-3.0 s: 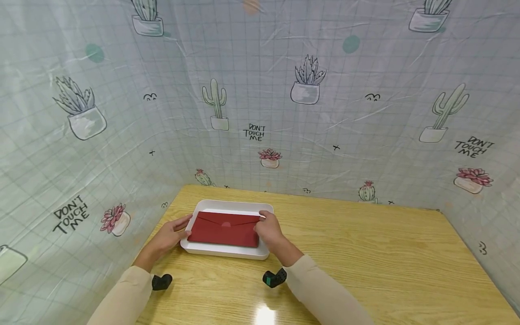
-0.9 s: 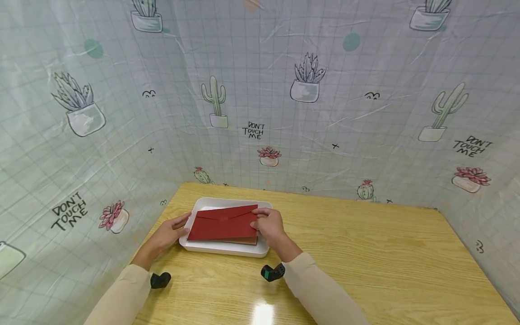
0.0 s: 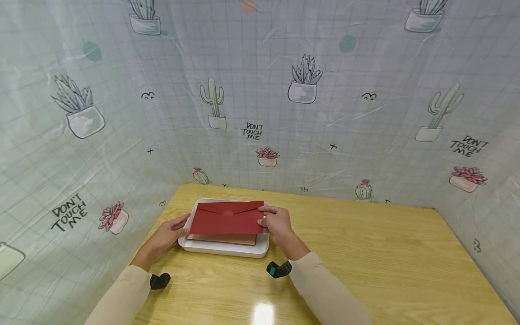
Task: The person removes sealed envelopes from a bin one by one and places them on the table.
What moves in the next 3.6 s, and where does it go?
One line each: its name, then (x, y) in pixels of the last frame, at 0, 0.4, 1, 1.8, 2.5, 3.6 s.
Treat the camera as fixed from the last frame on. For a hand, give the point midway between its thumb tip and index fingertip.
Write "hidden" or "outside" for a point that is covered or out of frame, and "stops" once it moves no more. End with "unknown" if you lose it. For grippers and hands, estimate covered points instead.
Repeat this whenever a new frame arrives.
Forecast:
dark red envelope: (228, 218) (233, 217) (242, 214) (259, 212) (275, 212) (296, 209)
right hand: (257, 215) (262, 215) (272, 213) (289, 211) (305, 210) (326, 208)

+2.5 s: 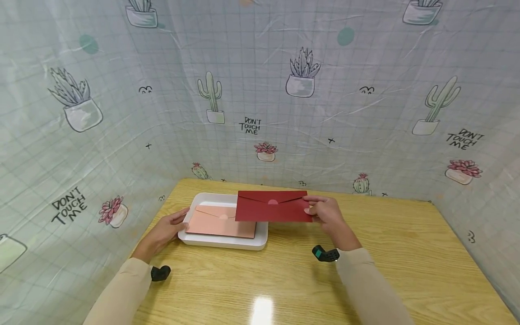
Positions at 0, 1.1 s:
dark red envelope: (273, 206) (294, 203)
right hand: (303, 204) (324, 202)

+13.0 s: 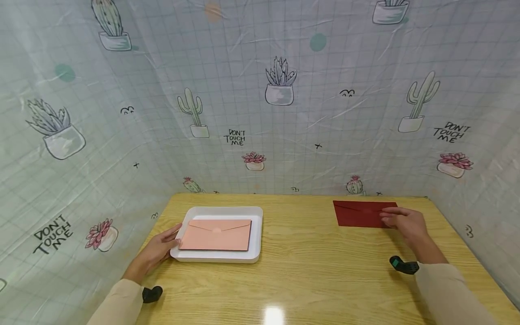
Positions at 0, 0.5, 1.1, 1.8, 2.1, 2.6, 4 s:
right hand: (380, 215) (371, 215) (360, 220) (346, 219) (339, 218) (329, 218) (301, 217)

